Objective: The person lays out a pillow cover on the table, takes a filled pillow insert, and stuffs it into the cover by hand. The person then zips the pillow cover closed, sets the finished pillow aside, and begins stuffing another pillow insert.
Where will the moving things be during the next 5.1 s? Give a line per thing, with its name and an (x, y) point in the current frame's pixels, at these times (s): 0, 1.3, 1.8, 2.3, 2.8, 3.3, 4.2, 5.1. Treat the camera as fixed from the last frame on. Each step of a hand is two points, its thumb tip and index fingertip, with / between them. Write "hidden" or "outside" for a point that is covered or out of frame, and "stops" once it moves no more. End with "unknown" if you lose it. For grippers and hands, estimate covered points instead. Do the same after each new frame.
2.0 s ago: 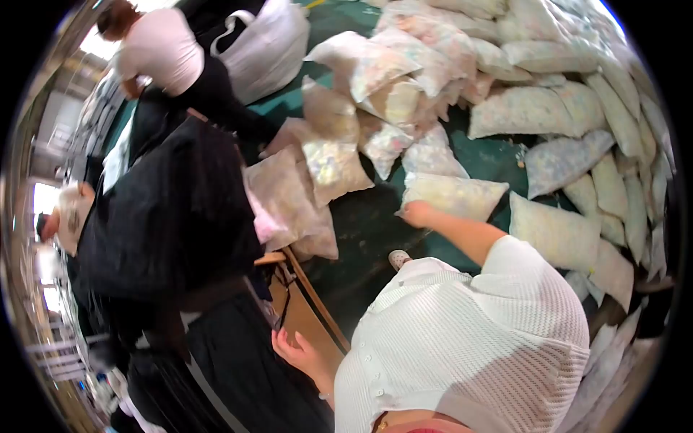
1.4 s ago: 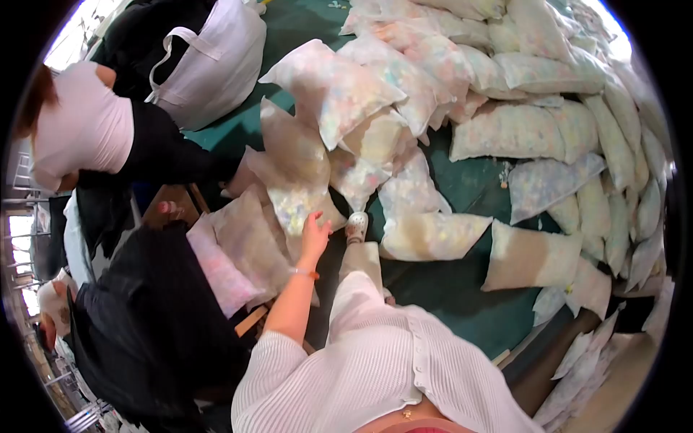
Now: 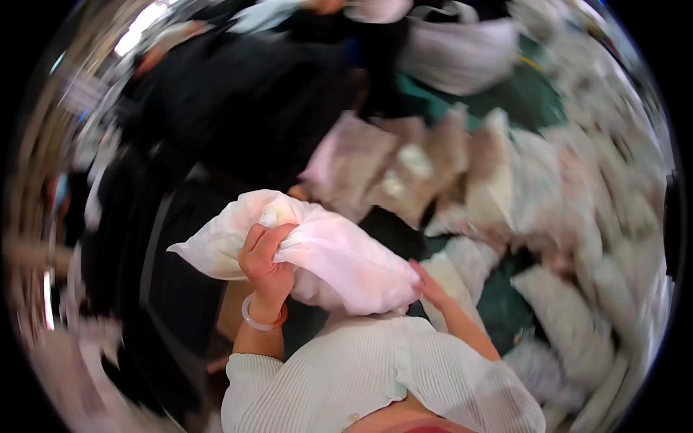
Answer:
white pillow insert with multicolored foam filling: (309, 251) (201, 278) (211, 289) (205, 297) (202, 270) (242, 192) (227, 231) (203, 270)
black zippered pillow cover: (184, 276) (184, 276) (184, 276) (184, 276) (184, 276) (184, 276) (161, 309) (147, 218)
left hand: (291, 234)/(288, 224) (156, 298)/(144, 290) (159, 313)/(148, 314) (158, 373)/(164, 371) (137, 324)/(132, 321) (155, 281)/(148, 265) (149, 262)/(151, 257) (145, 243)/(145, 238)
right hand: (413, 285)/(417, 261) (157, 274)/(147, 254) (170, 269)/(159, 255) (155, 237)/(151, 225) (146, 263)/(132, 256) (170, 239)/(175, 230) (137, 273)/(140, 267) (145, 251)/(134, 233)

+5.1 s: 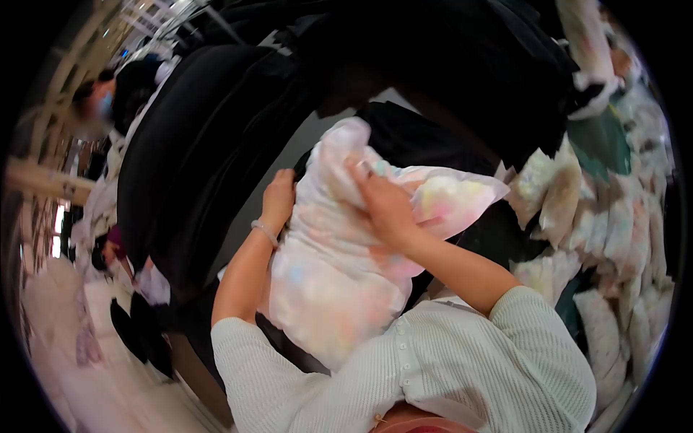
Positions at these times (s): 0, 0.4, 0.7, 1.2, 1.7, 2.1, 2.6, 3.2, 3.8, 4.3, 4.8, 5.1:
white pillow insert with multicolored foam filling: (357, 238) (367, 242) (376, 233) (363, 234) (357, 234) (365, 230) (346, 251) (344, 248) (361, 236) (350, 250) (353, 238) (358, 226)
black zippered pillow cover: (395, 139) (389, 136) (378, 120) (352, 140) (309, 175) (304, 189) (285, 211) (294, 188) (286, 197) (280, 216) (278, 216) (286, 204)
left hand: (295, 183)/(295, 175) (319, 135)/(312, 139) (353, 153)/(344, 154) (352, 179)/(345, 177) (285, 231)/(273, 232) (271, 245)/(262, 247) (239, 277)/(242, 287) (287, 251)/(279, 239) (273, 244)/(264, 252) (274, 262)/(262, 269) (285, 267)/(275, 276) (286, 276)/(277, 281)
right hand: (355, 201)/(358, 157) (358, 206)/(337, 183) (370, 162)/(374, 143) (349, 150)/(354, 127) (342, 145)/(344, 125) (351, 174)/(353, 169) (281, 264)/(282, 262) (286, 238)/(277, 222) (307, 243)/(298, 229) (292, 259)/(289, 244) (288, 252)/(278, 243) (285, 259)/(278, 250)

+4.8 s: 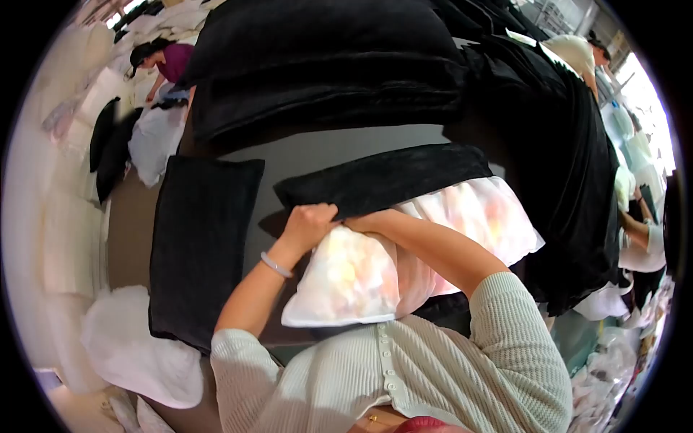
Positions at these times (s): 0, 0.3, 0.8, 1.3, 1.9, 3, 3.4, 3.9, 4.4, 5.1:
white pillow insert with multicolored foam filling: (406, 249) (409, 242) (433, 236) (493, 238) (520, 212) (412, 230) (435, 228) (461, 229) (458, 228) (431, 229)
black zippered pillow cover: (384, 181) (396, 178) (437, 175) (458, 296) (514, 242) (513, 203) (517, 210) (523, 226) (477, 245) (492, 254)
left hand: (345, 223)/(329, 222) (334, 230)/(320, 226) (335, 218)/(328, 208) (496, 279)/(532, 248) (510, 218)/(532, 189) (453, 246)/(455, 245) (481, 258)/(484, 259) (505, 242)/(509, 239) (503, 243)/(508, 237) (484, 239)/(487, 234)
right hand: (344, 210)/(341, 194) (332, 211)/(331, 198) (544, 234)/(547, 226) (530, 249)/(511, 233) (486, 245)/(485, 231) (492, 256)/(494, 248) (490, 246)/(492, 241) (495, 256)/(499, 249) (493, 253)/(486, 261) (503, 248)/(508, 229)

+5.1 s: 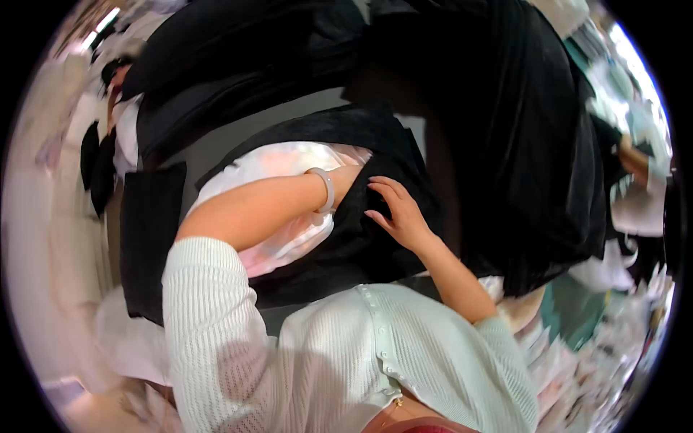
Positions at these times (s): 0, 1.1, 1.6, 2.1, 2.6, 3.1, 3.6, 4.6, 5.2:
white pillow insert with multicolored foam filling: (287, 200) (251, 220) (226, 189) (248, 191) (244, 228) (199, 259) (233, 217) (251, 204) (238, 217)
black zippered pillow cover: (352, 222) (320, 259) (298, 246) (291, 252) (284, 278) (240, 290) (194, 250) (245, 241) (238, 256)
left hand: (362, 204)/(371, 197) (306, 259)/(303, 248) (290, 219)/(280, 209) (286, 247)/(274, 240) (228, 272)/(212, 254) (222, 285)/(213, 276) (209, 281)/(196, 278) (207, 233)/(201, 233) (202, 207)/(196, 209)
right hand: (370, 213)/(371, 189) (304, 227)/(296, 215) (288, 185)/(281, 167) (313, 191)/(305, 181) (316, 225)/(315, 223) (196, 280)/(185, 260) (236, 271)/(228, 270) (234, 229)/(214, 226) (303, 263)/(318, 259)

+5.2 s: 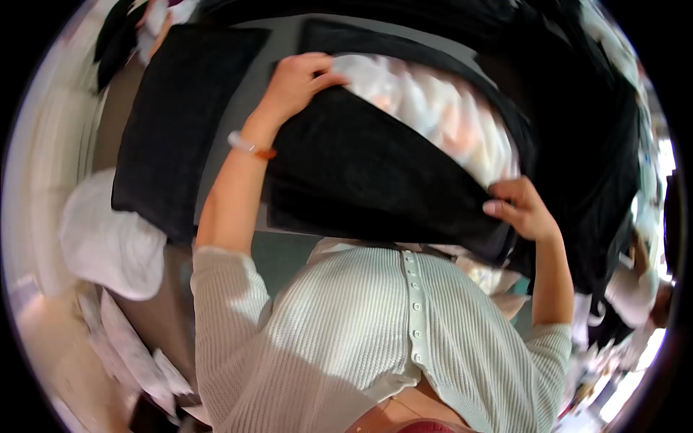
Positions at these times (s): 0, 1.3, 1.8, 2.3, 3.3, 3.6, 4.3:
white pillow insert with multicolored foam filling: (417, 117) (449, 97) (464, 158) (505, 160) (457, 141) (461, 166) (472, 170)
black zippered pillow cover: (384, 162) (399, 119) (451, 199) (498, 199) (401, 149) (393, 139) (407, 153)
left hand: (347, 79)/(326, 77) (441, 185)/(419, 161) (433, 177)/(430, 154) (503, 197)/(500, 184) (368, 98)/(367, 95) (336, 131)/(333, 120) (310, 115)/(308, 119)
right hand: (481, 205)/(489, 206) (405, 147)/(384, 132) (487, 237)/(502, 217) (541, 205)/(551, 206) (372, 107)/(376, 104) (382, 127)/(390, 128) (384, 129)/(391, 128)

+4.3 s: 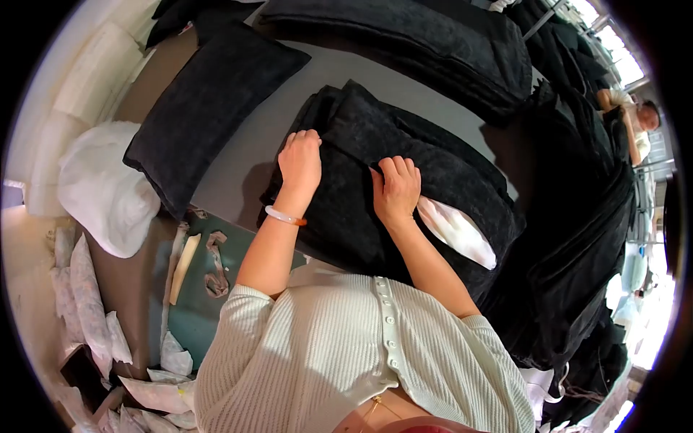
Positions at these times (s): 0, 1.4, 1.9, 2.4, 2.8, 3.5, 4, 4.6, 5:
white pillow insert with multicolored foam filling: (444, 222) (472, 232) (466, 224) (464, 222) (479, 228) (453, 212) (494, 245) (487, 247) (490, 251)
black zippered pillow cover: (390, 195) (422, 216) (417, 208) (412, 205) (420, 203) (426, 213) (414, 192) (427, 208) (438, 214)
left hand: (318, 141)/(315, 144) (389, 162)/(385, 167) (372, 153)/(369, 160) (374, 152)/(375, 161) (386, 158)/(379, 163) (423, 232)/(427, 211) (430, 193)/(429, 191) (394, 190)/(390, 179) (401, 183)/(401, 174)
right hand: (375, 169)/(381, 169) (429, 197)/(430, 189) (404, 180)/(402, 166) (398, 184)/(396, 184) (414, 190)/(407, 182) (465, 175)/(464, 171) (453, 180)/(455, 182) (451, 204)/(453, 207) (456, 205)/(456, 208)

